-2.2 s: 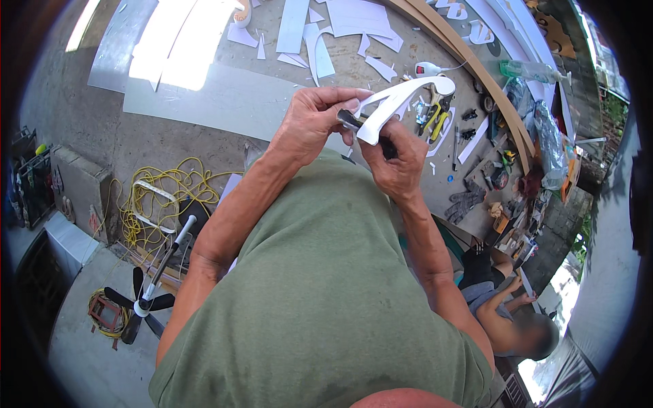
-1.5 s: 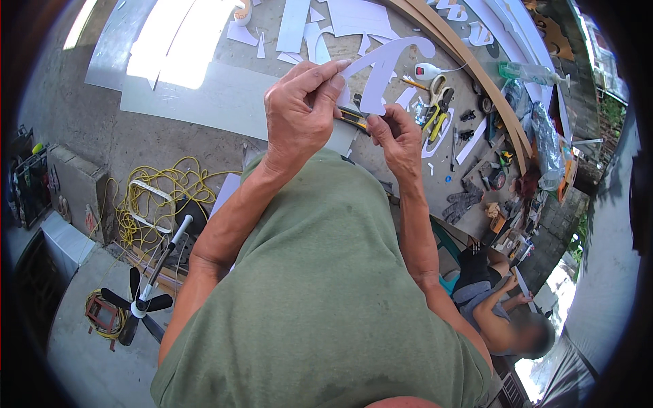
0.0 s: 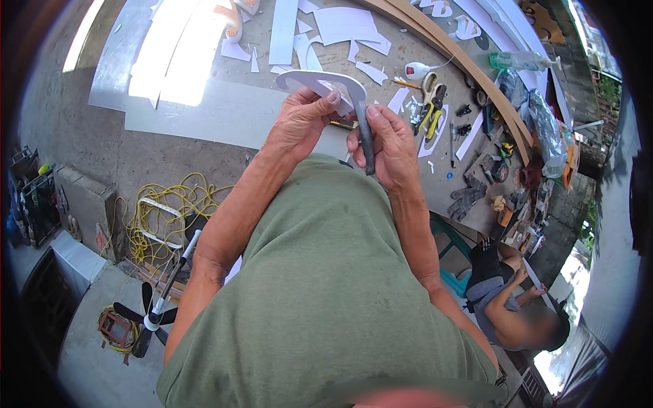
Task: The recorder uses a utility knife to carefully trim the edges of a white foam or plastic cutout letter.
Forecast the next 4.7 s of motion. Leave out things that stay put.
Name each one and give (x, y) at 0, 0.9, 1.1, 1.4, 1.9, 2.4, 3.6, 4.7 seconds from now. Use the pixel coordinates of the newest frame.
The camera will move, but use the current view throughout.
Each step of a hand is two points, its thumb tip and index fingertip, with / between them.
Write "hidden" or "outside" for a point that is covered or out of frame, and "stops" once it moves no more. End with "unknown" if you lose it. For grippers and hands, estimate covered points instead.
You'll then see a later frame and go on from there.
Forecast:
white foam cutout letter: (318, 84) (319, 80) (318, 79) (318, 83) (315, 81) (306, 78) (301, 64) (347, 59)
dark grey sanding stick: (364, 135) (366, 130) (367, 126) (364, 126) (356, 110) (360, 127) (376, 109) (399, 88)
left hand: (333, 97)/(340, 88) (338, 95)/(335, 88) (336, 95)/(334, 89) (339, 97)/(336, 94) (331, 93)/(331, 91) (323, 88)/(324, 86) (317, 71)/(318, 64) (378, 76)/(378, 63)
right hand: (375, 109)/(357, 111) (363, 133)/(365, 107) (363, 135)/(364, 111) (360, 134)/(361, 107) (351, 127)/(355, 99) (359, 132)/(361, 104) (372, 114)/(375, 87) (391, 101)/(399, 73)

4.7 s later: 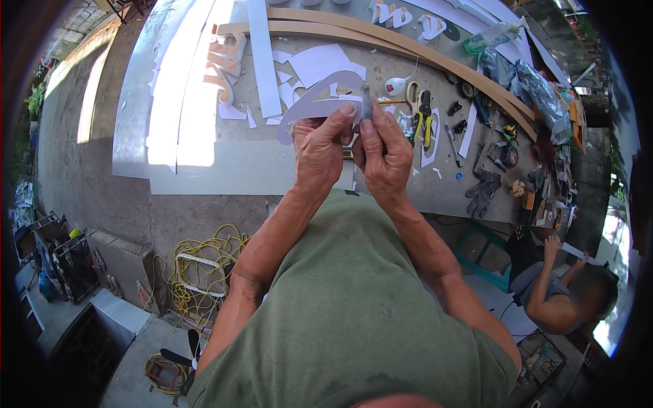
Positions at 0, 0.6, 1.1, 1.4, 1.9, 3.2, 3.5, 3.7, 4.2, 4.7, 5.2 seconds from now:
white foam cutout letter: (314, 102) (310, 104) (322, 112) (322, 115) (309, 104) (312, 140) (320, 136) (320, 141) (320, 144) (323, 155) (323, 153)
dark grey sanding stick: (366, 112) (371, 131) (371, 131) (370, 135) (371, 136) (369, 113) (358, 116) (353, 117) (350, 115) (349, 124) (344, 114)
left hand: (344, 108)/(341, 96) (337, 113)/(332, 106) (350, 124)/(346, 113) (348, 128)/(345, 118) (323, 112)/(323, 114) (321, 118)/(329, 118) (323, 117)/(328, 114) (328, 127)/(332, 124) (327, 122)/(329, 118) (330, 129)/(327, 128) (330, 130)/(329, 129)
right hand: (363, 126)/(362, 98) (370, 149)/(369, 123) (377, 143)/(367, 115) (376, 147)/(364, 120) (364, 157)/(360, 130) (372, 127)/(365, 102) (359, 129)/(355, 106) (357, 131)/(351, 107) (353, 128)/(345, 106) (351, 139)/(346, 117) (352, 139)/(347, 118)

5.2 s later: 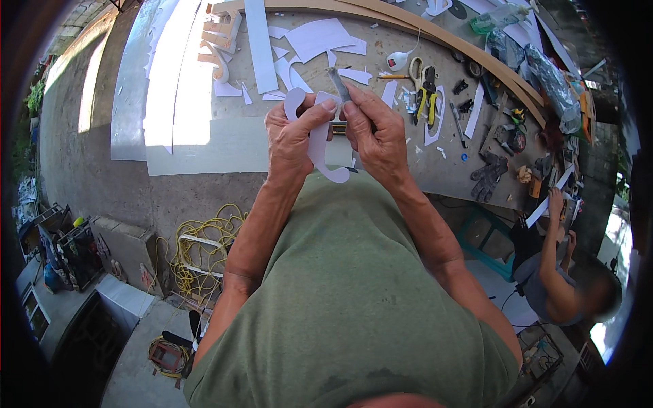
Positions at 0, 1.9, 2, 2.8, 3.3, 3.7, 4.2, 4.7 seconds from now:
white foam cutout letter: (318, 131) (313, 130) (314, 131) (320, 140) (319, 138) (322, 142) (324, 145) (320, 139)
dark grey sanding stick: (342, 90) (336, 109) (336, 108) (340, 112) (344, 113) (343, 109) (346, 111) (369, 112)
left hand: (326, 107)/(326, 105) (313, 92)/(322, 99) (314, 92)/(323, 99) (319, 101)/(327, 104) (320, 100)/(327, 101) (327, 106)/(333, 109) (328, 110)/(333, 109) (327, 103)/(331, 109)
right hand: (349, 116)/(345, 94) (340, 124)/(329, 98) (343, 127)/(332, 102) (339, 121)/(346, 112) (343, 122)/(349, 117) (345, 121)/(352, 117) (352, 126)/(358, 121) (369, 124)/(374, 121)

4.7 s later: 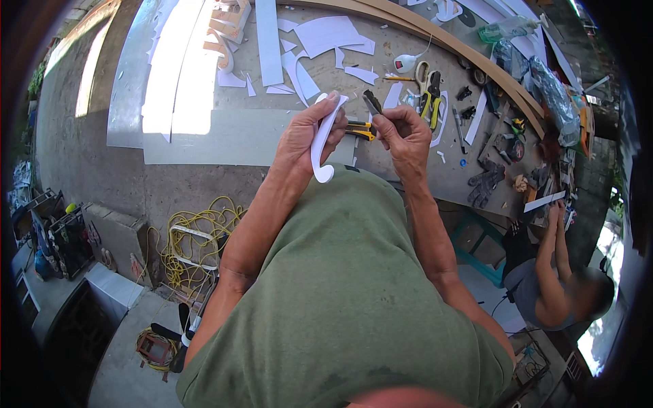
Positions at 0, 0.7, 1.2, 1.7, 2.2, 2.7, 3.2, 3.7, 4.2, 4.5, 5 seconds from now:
white foam cutout letter: (324, 133) (352, 67) (331, 82) (342, 90) (344, 85) (350, 88) (352, 89) (349, 98) (350, 72) (352, 68) (360, 70)
dark grey sanding stick: (375, 108) (399, 95) (371, 121) (359, 110) (354, 110) (356, 106) (354, 112) (370, 95) (355, 99) (356, 97) (351, 98)
left hand: (333, 96)/(337, 103) (314, 93)/(346, 115) (328, 99)/(332, 94) (330, 110)/(334, 110) (329, 104)/(337, 98) (334, 107)/(343, 100) (330, 105)/(342, 101) (334, 111)/(342, 104) (330, 95)/(336, 93) (329, 104)/(337, 100) (332, 97)/(341, 92)
right hand: (375, 120)/(379, 118) (380, 97)/(379, 99) (368, 120)/(355, 115) (360, 125)/(359, 111) (358, 120)/(362, 115) (353, 126)/(358, 119) (357, 122)/(363, 118) (373, 106)/(377, 102) (355, 107)/(363, 104) (355, 108)/(363, 105) (352, 108)/(357, 105)

